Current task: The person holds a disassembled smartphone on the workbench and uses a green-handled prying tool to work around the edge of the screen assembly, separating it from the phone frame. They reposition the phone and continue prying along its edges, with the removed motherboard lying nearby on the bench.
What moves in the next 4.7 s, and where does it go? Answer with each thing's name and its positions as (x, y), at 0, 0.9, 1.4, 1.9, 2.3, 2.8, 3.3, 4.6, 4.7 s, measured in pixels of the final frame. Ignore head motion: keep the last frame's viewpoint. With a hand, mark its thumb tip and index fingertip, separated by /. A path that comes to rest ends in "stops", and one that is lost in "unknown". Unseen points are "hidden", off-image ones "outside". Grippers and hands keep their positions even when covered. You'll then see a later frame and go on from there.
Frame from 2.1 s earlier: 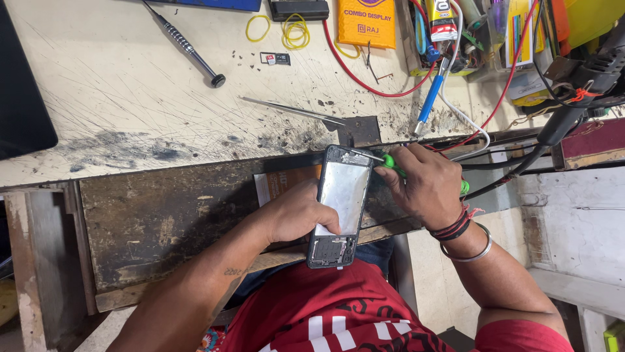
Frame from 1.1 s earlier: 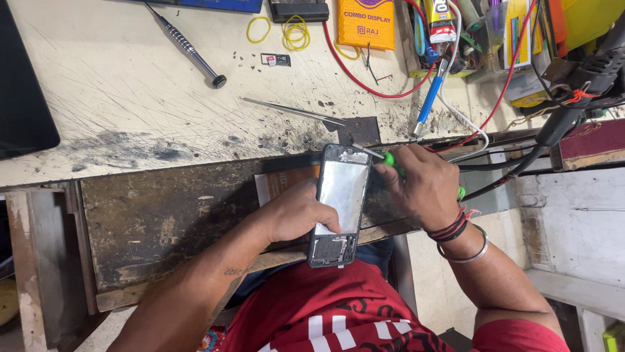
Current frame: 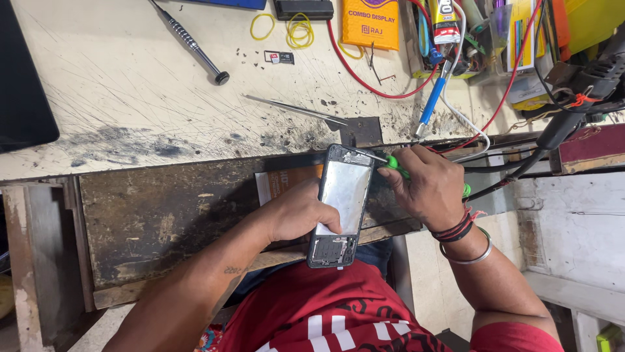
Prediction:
disassembled smartphone frame: (342, 206) (344, 210) (341, 207) (341, 206) (341, 206) (342, 211) (329, 219) (314, 190) (314, 190)
green-handled prying tool: (397, 166) (401, 162) (392, 169) (392, 170) (392, 169) (399, 166) (434, 195) (388, 242) (362, 263)
left hand: (337, 225)/(339, 219) (338, 230)/(341, 223) (338, 226)/(340, 223) (338, 225)/(341, 222) (338, 225)/(342, 220) (336, 231)/(339, 224) (321, 248)/(325, 230) (344, 263)/(349, 234) (332, 280)/(329, 262)
right hand: (378, 169)/(396, 159) (382, 164)/(398, 156) (374, 174)/(393, 166) (373, 177)/(392, 166) (374, 173)/(393, 166) (379, 167)/(396, 160) (421, 195)/(432, 194) (375, 251)/(385, 235) (350, 276)/(361, 257)

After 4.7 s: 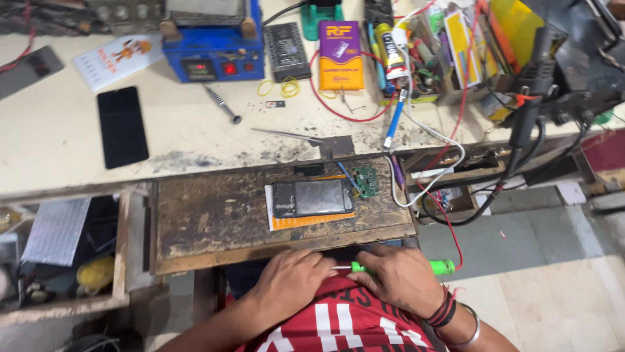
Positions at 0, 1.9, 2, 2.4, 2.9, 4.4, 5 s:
green-handled prying tool: (365, 267) (353, 233) (353, 233) (371, 226) (403, 224) (404, 249) (407, 251)
right hand: (353, 277)/(365, 263) (346, 242)/(354, 234) (347, 241)/(355, 233) (359, 231)/(366, 221) (391, 227)/(403, 224) (392, 253)/(407, 252) (396, 256)/(405, 250)

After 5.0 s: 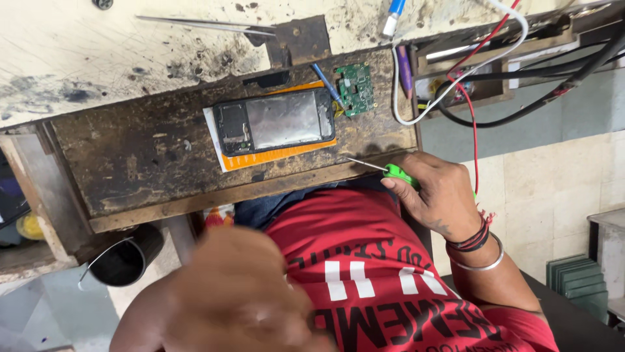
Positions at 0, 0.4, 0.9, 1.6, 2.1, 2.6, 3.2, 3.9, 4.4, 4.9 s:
disassembled smartphone frame: (274, 121) (274, 121) (273, 126) (254, 150) (265, 155) stops
green-handled prying tool: (398, 173) (402, 137) (340, 117) (355, 139) (357, 137) (359, 135) stops
left hand: (297, 319)/(305, 302) (249, 176)/(215, 95) (257, 178)/(232, 106) (233, 204)/(222, 141) (281, 190)/(291, 164) (290, 184)/(292, 161) stops
right hand: (383, 181)/(396, 170) (387, 144)/(398, 125) (340, 129)/(328, 100) (353, 148)/(339, 116) (356, 142)/(342, 114) (359, 140)/(345, 115) (359, 141)/(346, 113) (362, 143)/(349, 115) stops

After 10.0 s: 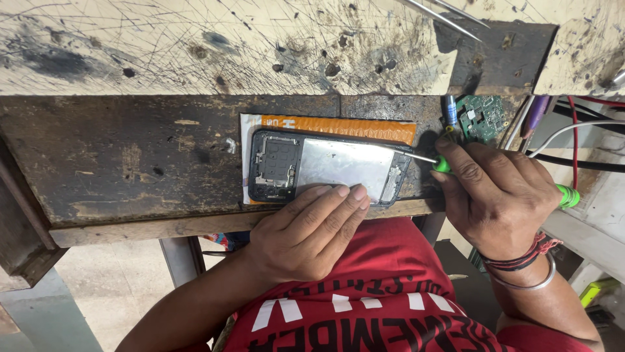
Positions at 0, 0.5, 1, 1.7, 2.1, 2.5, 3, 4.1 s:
right hand: (434, 167)/(444, 142) (438, 169)/(448, 143) (439, 167)/(449, 141) (436, 168)/(444, 137) (433, 168)/(440, 140) (431, 166)/(440, 139) (431, 165)/(437, 137) (424, 166)/(429, 136)

